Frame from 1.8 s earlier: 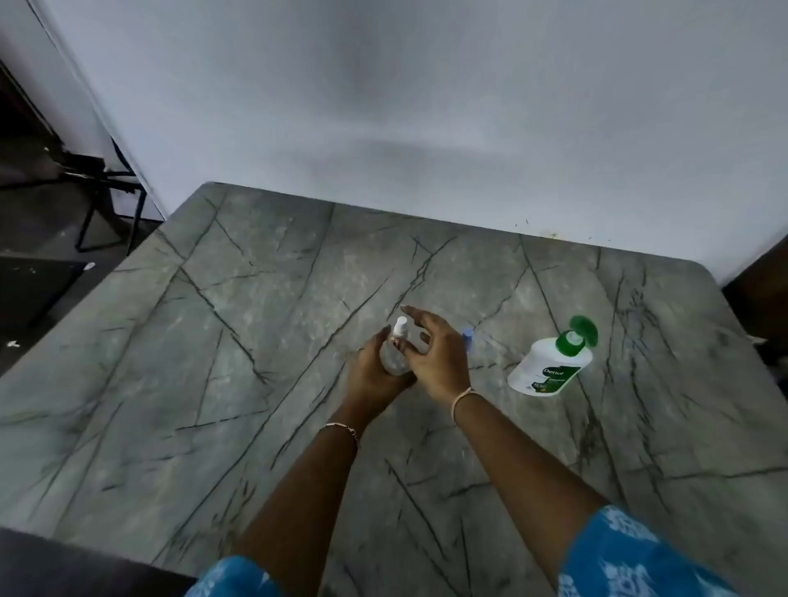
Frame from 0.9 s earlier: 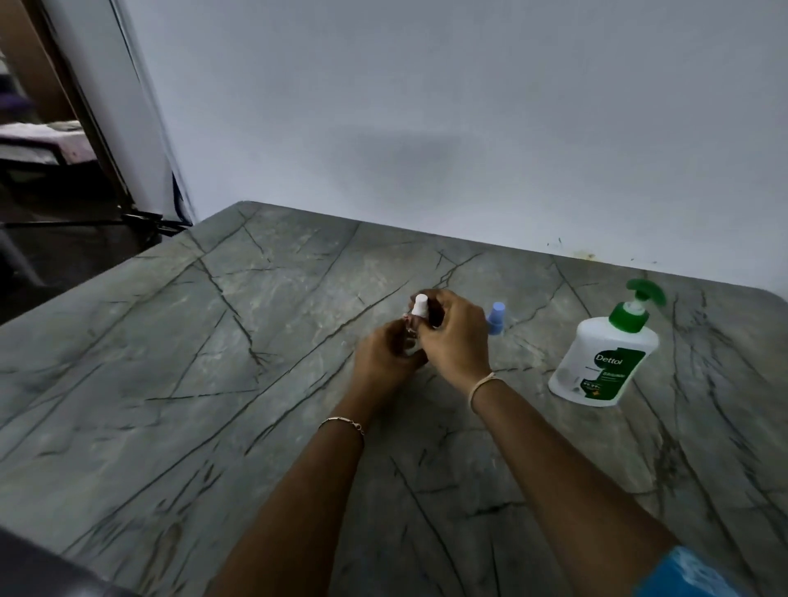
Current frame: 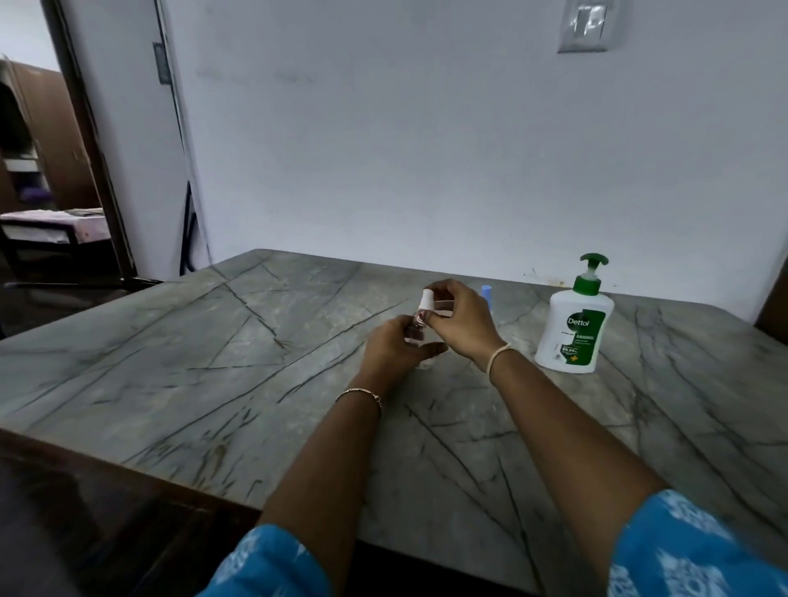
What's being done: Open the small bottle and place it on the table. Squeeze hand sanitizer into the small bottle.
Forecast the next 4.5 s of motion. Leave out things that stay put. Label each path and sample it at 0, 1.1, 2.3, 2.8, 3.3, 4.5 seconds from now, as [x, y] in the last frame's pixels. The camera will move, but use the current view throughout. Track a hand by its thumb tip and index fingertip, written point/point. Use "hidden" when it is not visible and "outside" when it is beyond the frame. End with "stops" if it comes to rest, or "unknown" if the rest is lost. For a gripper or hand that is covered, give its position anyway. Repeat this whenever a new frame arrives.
small clear plastic bottle: [417, 338] [421, 340] [429, 333] [433, 337] [437, 340] [454, 344]
white spray cap with tube: [426, 303] [426, 301] [537, 277] [492, 348] [493, 354] [496, 359]
left hand: [446, 345]/[423, 328] [441, 346]/[425, 323] [445, 341]/[422, 309] [450, 347]/[429, 313] [455, 351]/[431, 315] [469, 354]/[451, 322]
right hand: [420, 308]/[426, 291] [422, 308]/[435, 298] [519, 276]/[543, 265] [478, 351]/[492, 340] [488, 354]/[497, 343] [540, 293]/[537, 294]

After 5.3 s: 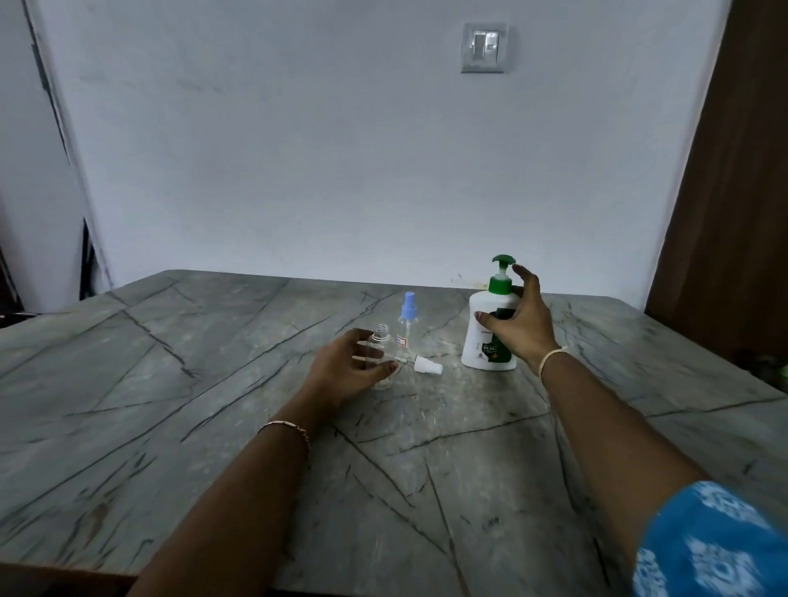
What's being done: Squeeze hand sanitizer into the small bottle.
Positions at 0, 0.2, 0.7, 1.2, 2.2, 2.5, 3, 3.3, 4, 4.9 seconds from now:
white and green Dettol pump bottle: [492, 326] [501, 333] [503, 333] [502, 341] [468, 370] [465, 371] [460, 372] [459, 371] [457, 371] [464, 374]
left hand: [397, 366]/[379, 338] [398, 366]/[380, 338] [399, 367]/[381, 337] [403, 373]/[385, 338] [405, 369]/[386, 342] [403, 368]/[387, 342] [399, 346]/[390, 326] stops
right hand: [477, 315]/[512, 266] [475, 309]/[507, 281] [487, 319]/[497, 298] [470, 320]/[503, 295] [415, 369]/[404, 293] [417, 371]/[400, 289] [411, 374]/[393, 306] [414, 371]/[398, 311] [415, 369]/[396, 312] [418, 370]/[394, 305]

